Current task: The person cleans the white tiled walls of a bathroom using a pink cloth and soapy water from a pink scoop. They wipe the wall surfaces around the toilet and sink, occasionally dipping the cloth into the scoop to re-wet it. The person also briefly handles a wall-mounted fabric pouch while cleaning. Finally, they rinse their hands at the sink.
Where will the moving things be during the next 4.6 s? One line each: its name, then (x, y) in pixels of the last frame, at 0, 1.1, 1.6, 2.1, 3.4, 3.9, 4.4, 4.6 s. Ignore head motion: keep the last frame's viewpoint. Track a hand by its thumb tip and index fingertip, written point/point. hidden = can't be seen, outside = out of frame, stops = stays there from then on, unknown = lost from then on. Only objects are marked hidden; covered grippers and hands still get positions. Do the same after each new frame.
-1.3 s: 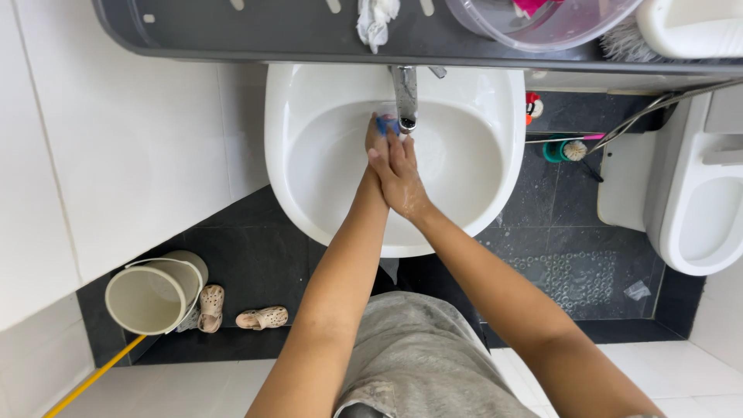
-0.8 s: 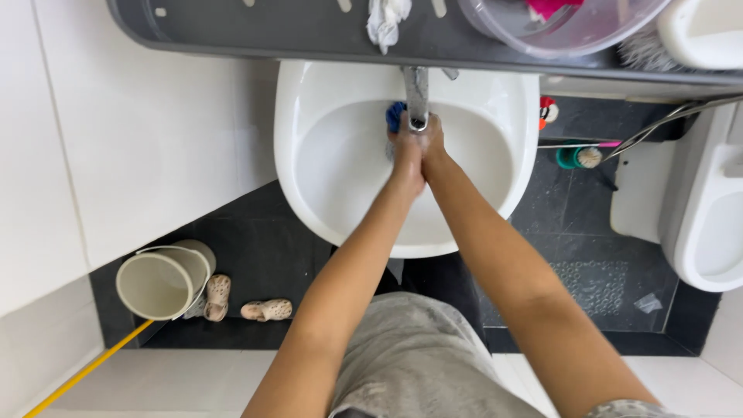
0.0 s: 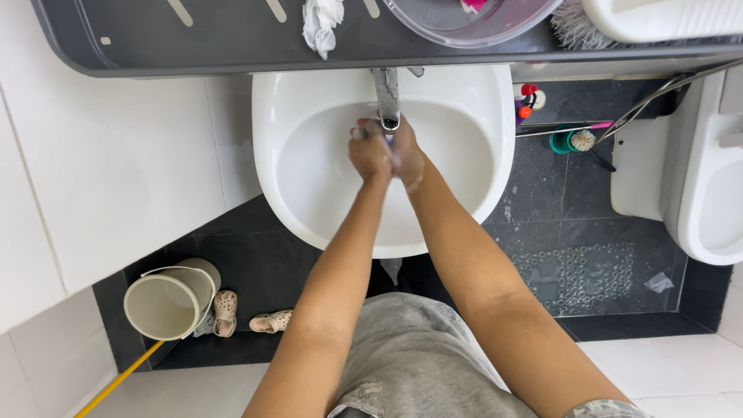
small blue cloth: (388, 138) hidden (377, 132) (376, 133) hidden (418, 117) (410, 125) (407, 128)
left hand: (372, 119)/(379, 125) (371, 119)/(394, 119) (357, 123)/(377, 114) (377, 120)/(397, 117) (389, 124)/(383, 111) (383, 125)/(400, 126) (382, 109)/(397, 113) (390, 114)/(398, 118)
right hand: (379, 113)/(373, 113) (379, 118)/(378, 129) (373, 110)/(367, 113) (376, 115)/(380, 133) (381, 115)/(364, 123) (396, 117)/(399, 114) (393, 119)/(394, 113) (393, 127)/(408, 119)

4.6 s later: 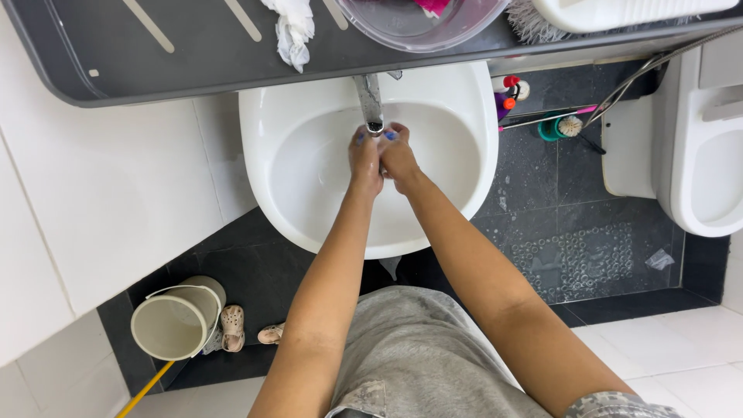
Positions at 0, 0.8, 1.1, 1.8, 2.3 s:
small blue cloth: (387, 136) (369, 141) (368, 142) (364, 145) hidden
left hand: (369, 124)/(378, 126) (364, 127)/(370, 127) (371, 120)/(360, 117) (350, 126)/(376, 124) (394, 119)/(400, 123)
right hand: (372, 136)/(388, 127) (377, 126)/(370, 126) (369, 114)/(354, 126) (371, 128)/(376, 130) (394, 99)/(394, 91)

